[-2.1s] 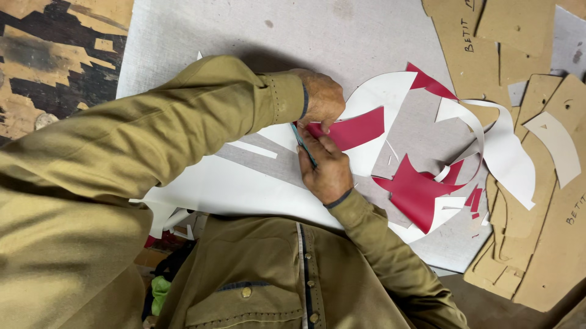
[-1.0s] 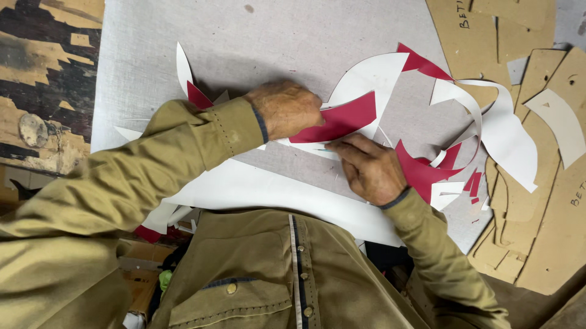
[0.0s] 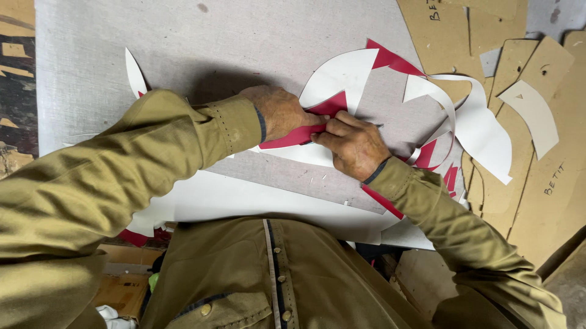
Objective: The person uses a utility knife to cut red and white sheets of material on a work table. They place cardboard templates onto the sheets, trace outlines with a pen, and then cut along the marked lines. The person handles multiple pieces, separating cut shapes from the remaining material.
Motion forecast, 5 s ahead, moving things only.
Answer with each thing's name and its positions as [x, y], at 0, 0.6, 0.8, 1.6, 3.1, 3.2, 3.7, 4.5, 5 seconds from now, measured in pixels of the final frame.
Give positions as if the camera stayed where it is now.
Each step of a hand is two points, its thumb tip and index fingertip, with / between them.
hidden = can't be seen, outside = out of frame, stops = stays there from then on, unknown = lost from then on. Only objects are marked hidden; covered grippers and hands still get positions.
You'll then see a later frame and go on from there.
teal utility knife: hidden [382, 89] [382, 91] [352, 150] [326, 140] [326, 143] [316, 140] [365, 119] [402, 144]
curved red cut piece: [309, 123] [317, 111] [307, 108] [281, 104] outside outside hidden hidden hidden
white sail-shaped offcut: [341, 78] [341, 78] [341, 78] [341, 78] [294, 138] [294, 139] [291, 134] [236, 84] [243, 91]
red-and-white pointed panel: [389, 196] [389, 196] [389, 196] [389, 196] [389, 196] [389, 196] [386, 171] [286, 148] [365, 146]
left hand: [295, 129]/[322, 125] [275, 121]/[326, 108] [281, 124]/[320, 95] [278, 129]/[287, 95] outside outside outside [219, 106]/[204, 54] [233, 93]/[187, 59]
right hand: [335, 142]/[315, 134] [410, 84]/[389, 81] [379, 102]/[379, 82] [308, 151]/[329, 112] [325, 134]/[335, 129] [324, 136]/[335, 131] [290, 141]/[325, 138] [331, 137]/[356, 87] [371, 138]/[379, 119]

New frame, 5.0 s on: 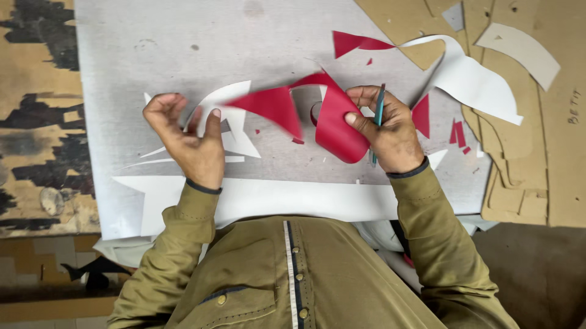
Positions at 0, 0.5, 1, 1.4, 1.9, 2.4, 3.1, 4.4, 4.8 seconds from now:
teal utility knife: [378, 117] [393, 132] [333, 87] [347, 122] [361, 87] [295, 97] [407, 99] [397, 112] [398, 136]
red-and-white pointed panel: [337, 123] [340, 104] [309, 133] [306, 148] [332, 111] [350, 110] [350, 110] [350, 110] [357, 114]
left hand: [224, 115]/[182, 98] [308, 150]/[303, 109] [276, 143]/[280, 123] [250, 141]/[251, 137] [294, 110]/[281, 88] [304, 125]/[269, 92] [302, 141]/[278, 99] [347, 136]/[347, 109] [352, 120]/[347, 99]
right hand: [350, 120]/[351, 102] [396, 105]/[390, 94] [324, 101]/[327, 75] [339, 127]/[340, 115] [370, 97]/[357, 80] [313, 102]/[298, 95] [412, 106]/[401, 96] [395, 120]/[399, 97] [402, 144]/[401, 125]

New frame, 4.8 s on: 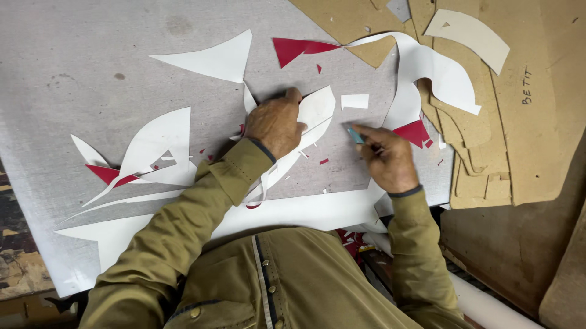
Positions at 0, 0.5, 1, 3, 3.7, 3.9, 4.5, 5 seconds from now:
teal utility knife: [354, 135] [337, 140] [359, 80] [267, 120] [425, 141] [417, 166] [413, 221] [437, 205]
white sail-shaped offcut: [160, 142] [160, 142] [160, 142] [160, 142] [195, 131] [219, 145] [365, 167] [364, 158]
red-and-white pointed panel: [309, 117] [226, 119] [262, 141] hidden outside stops
white offcut with red-tipped tail: [440, 73] [440, 73] [440, 73] [440, 73] [440, 73] [440, 73] [440, 73] [426, 62]
triangular scrap with long thin tail: [212, 59] [257, 92] [265, 100] [250, 101] [395, 129] [383, 151] [387, 217] hidden
left hand: [306, 124]/[298, 101] [235, 112]/[218, 97] [239, 141]/[205, 141] unknown
right hand: [359, 143]/[356, 124] [319, 147]/[317, 148] [340, 88]/[354, 69] [263, 117]/[275, 107] [404, 146]/[428, 120] [398, 159]/[395, 150] [403, 237]/[406, 218] [416, 205]/[425, 190]

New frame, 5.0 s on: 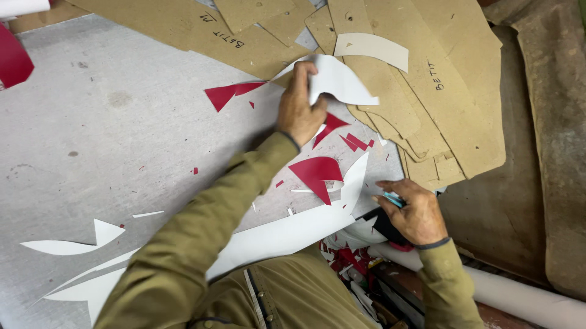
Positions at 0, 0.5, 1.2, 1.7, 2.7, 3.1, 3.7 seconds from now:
teal utility knife: [392, 198] [390, 36] [240, 147] [279, 137] [214, 204] [264, 187] [291, 184]
white offcut with red-tipped tail: [337, 80] [190, 180] [187, 179] [236, 170] [229, 177] [229, 177] [250, 173]
small curved cream template: [374, 48] [363, 39] [407, 54] stops
left hand: [325, 93]/[314, 66] [172, 215]/[155, 192] [166, 201]/[121, 176] [209, 201]/[174, 165] [213, 225]/[186, 149] [211, 227]/[206, 161] [254, 194]/[244, 158]
right hand: [374, 204]/[377, 187] [366, 56]/[385, 26] [233, 160]/[239, 140] [277, 146]/[274, 133] [229, 202]/[212, 203] [274, 184]/[263, 183] [294, 191]/[287, 176]

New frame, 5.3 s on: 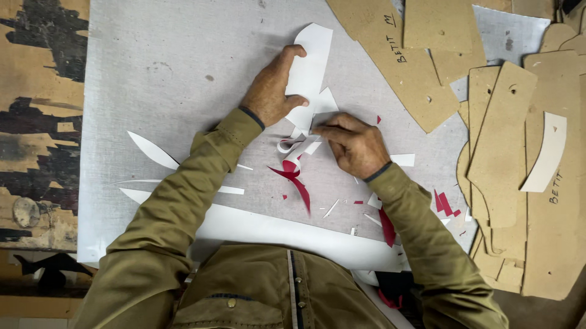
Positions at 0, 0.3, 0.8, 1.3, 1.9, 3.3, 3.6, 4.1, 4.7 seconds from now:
teal utility knife: [320, 131] [316, 132] [284, 158] [358, 198] [392, 166] [413, 305] [423, 281] [533, 199] [292, 210]
white sail-shaped offcut: [386, 224] [386, 224] [386, 224] [386, 224] [402, 220] hidden hidden hidden hidden
white offcut with red-tipped tail: [308, 71] [308, 71] [297, 25] hidden hidden hidden hidden hidden hidden
large white sheet: [275, 233] [275, 233] [275, 233] [275, 233] [275, 233] [270, 233] [284, 242] [328, 209] [352, 117]
leaf-shaped scrap with triangle: [154, 151] [154, 151] [154, 151] [154, 151] [164, 155] hidden hidden [15, 197] [15, 197]
thin white strip: [197, 186] [197, 186] [197, 186] [197, 186] [226, 197] hidden hidden [88, 168] [88, 168]
left hand: [312, 103]/[307, 51] [312, 103]/[310, 56] [315, 39]/outside unknown
right hand: [332, 141]/[317, 131] [331, 137]/[314, 132] [271, 162]/[279, 129] [343, 200]/[363, 177] [377, 186]/[394, 164] [409, 316]/[427, 286] [391, 266]/[420, 260] [502, 166]/[512, 181] [290, 218]/[274, 182]

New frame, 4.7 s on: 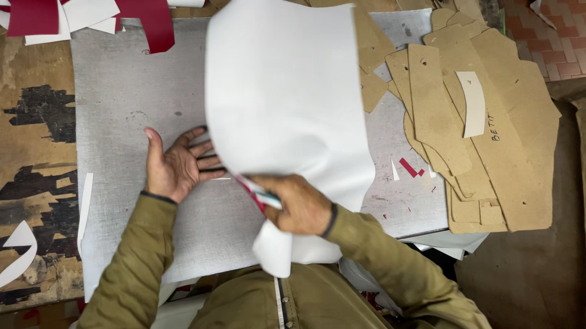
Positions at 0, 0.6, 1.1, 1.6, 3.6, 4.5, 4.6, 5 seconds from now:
teal utility knife: [267, 198] [498, 110] [368, 193] [386, 177] [378, 90] [383, 201] [388, 205] [395, 229]
large white sheet: [288, 105] [271, 31] [254, 119] [259, 127] [256, 157] stops
long cardboard template marked BETIT M: [371, 64] [371, 64] [371, 64] [371, 64] hidden [275, 188] [274, 194] [277, 212]
left hand: [149, 131]/[203, 130] outside [145, 173]/[120, 159] [174, 205]/[166, 199] [209, 185]/[187, 158] [192, 230]/[175, 203] [193, 233]/[174, 206] [190, 245]/[177, 217]
right hand: [268, 206]/[246, 178] [479, 81]/[487, 70] [351, 199]/[362, 179] [373, 178]/[384, 174] [388, 57]/[401, 55] [356, 206]/[383, 178] [359, 211]/[384, 185] [364, 232]/[377, 211]

